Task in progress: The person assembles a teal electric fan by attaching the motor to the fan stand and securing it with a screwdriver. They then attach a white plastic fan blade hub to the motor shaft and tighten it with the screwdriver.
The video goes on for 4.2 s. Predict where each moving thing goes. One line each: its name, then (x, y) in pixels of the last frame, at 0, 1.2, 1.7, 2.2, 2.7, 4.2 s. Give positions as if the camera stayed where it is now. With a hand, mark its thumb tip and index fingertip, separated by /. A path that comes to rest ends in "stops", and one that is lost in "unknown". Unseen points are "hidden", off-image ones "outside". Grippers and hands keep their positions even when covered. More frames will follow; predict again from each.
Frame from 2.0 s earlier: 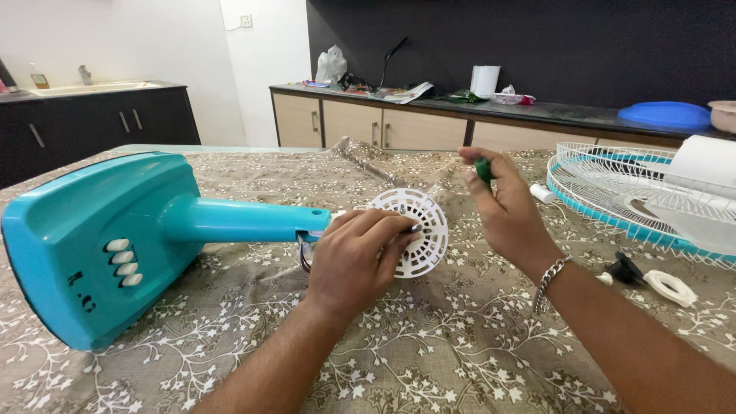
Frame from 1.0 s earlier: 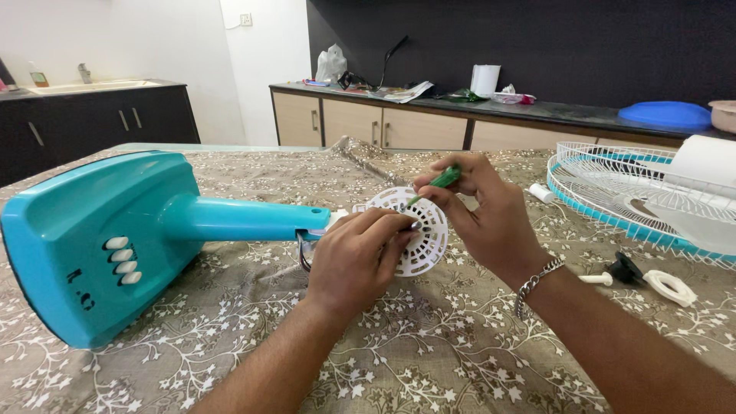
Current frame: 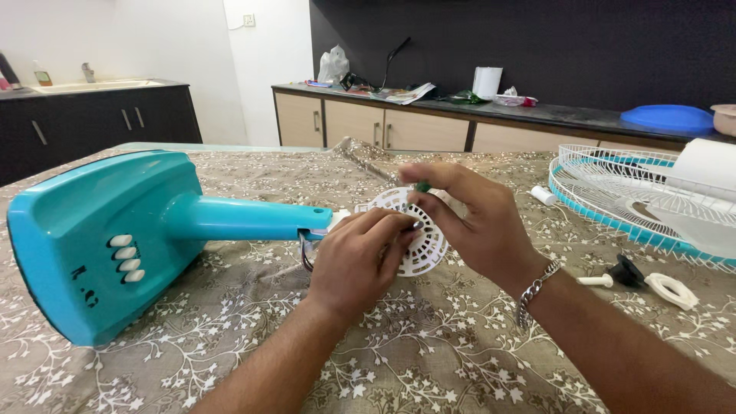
right hand: (413, 203)/(406, 170) (417, 195)/(404, 163) (418, 197)/(408, 164) (420, 190)/(410, 156) (412, 198)/(398, 165) (420, 197)/(409, 176)

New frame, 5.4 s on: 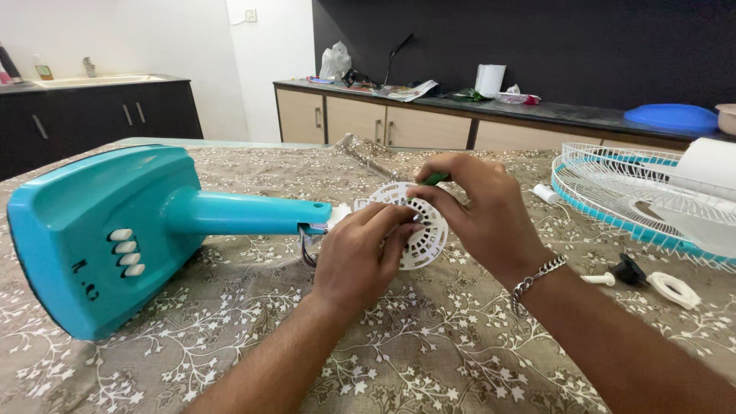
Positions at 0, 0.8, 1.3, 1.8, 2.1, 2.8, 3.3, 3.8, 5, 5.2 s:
green-handled screwdriver: (430, 182) (420, 184) (427, 176) (434, 169) (467, 192) (444, 226) (450, 230) (458, 217) (493, 211) (486, 192)
left hand: (410, 225)/(409, 218) (411, 227)/(410, 217) (413, 228)/(412, 219) (416, 230)/(409, 219) (416, 226)/(398, 210) (392, 280)/(376, 183) (388, 281)/(376, 182) (420, 247)/(406, 203) (424, 227)/(414, 216) (426, 230)/(414, 217)
right hand: (416, 193)/(426, 175) (417, 197)/(406, 164) (420, 186)/(419, 168) (414, 177)/(445, 163) (444, 203)/(441, 197) (420, 233)/(416, 217) (422, 234)/(416, 221) (422, 230)/(427, 216) (515, 175)/(500, 209) (476, 189)/(479, 199)

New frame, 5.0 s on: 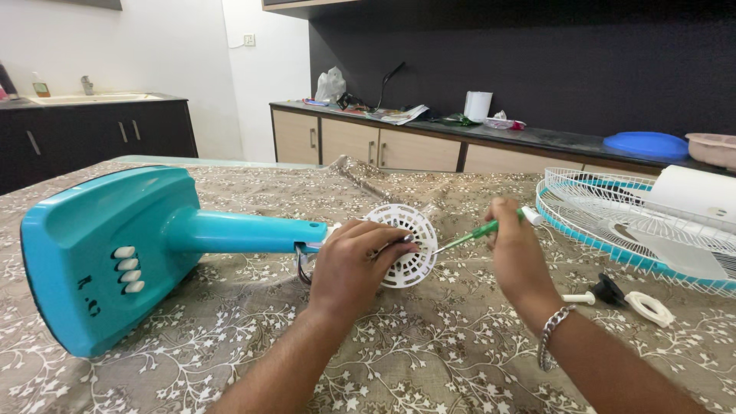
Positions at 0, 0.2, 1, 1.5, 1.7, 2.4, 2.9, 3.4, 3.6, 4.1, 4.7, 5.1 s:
green-handled screwdriver: (477, 232) (470, 215) (437, 226) (424, 221) (422, 216) (414, 193) (443, 192) (434, 197) (432, 199) (399, 213) (414, 206) (403, 214)
right hand: (497, 199)/(484, 231) (460, 212)/(463, 221) (420, 228)/(430, 229) (418, 224)/(423, 215) (405, 215)/(410, 215) (385, 200)/(397, 194) (430, 194)/(429, 197) (413, 200)/(419, 202) (410, 201)/(429, 171) (396, 208)/(374, 185) (416, 210)/(400, 182) (400, 221)/(401, 206)

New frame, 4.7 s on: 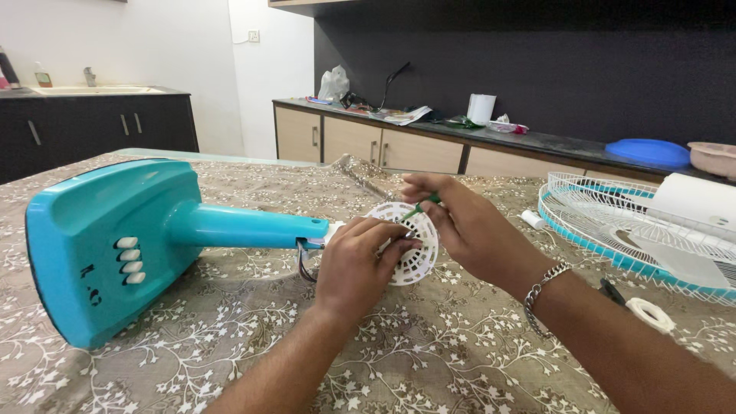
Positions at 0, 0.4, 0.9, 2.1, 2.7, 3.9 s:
green-handled screwdriver: (422, 206) (412, 214) (413, 208) (544, 288) (529, 262) (447, 234)
right hand: (424, 210)/(408, 182) (408, 221)/(409, 206) (404, 209)/(420, 199) (521, 313)/(532, 311) (507, 276)/(512, 278) (423, 241)/(417, 250)

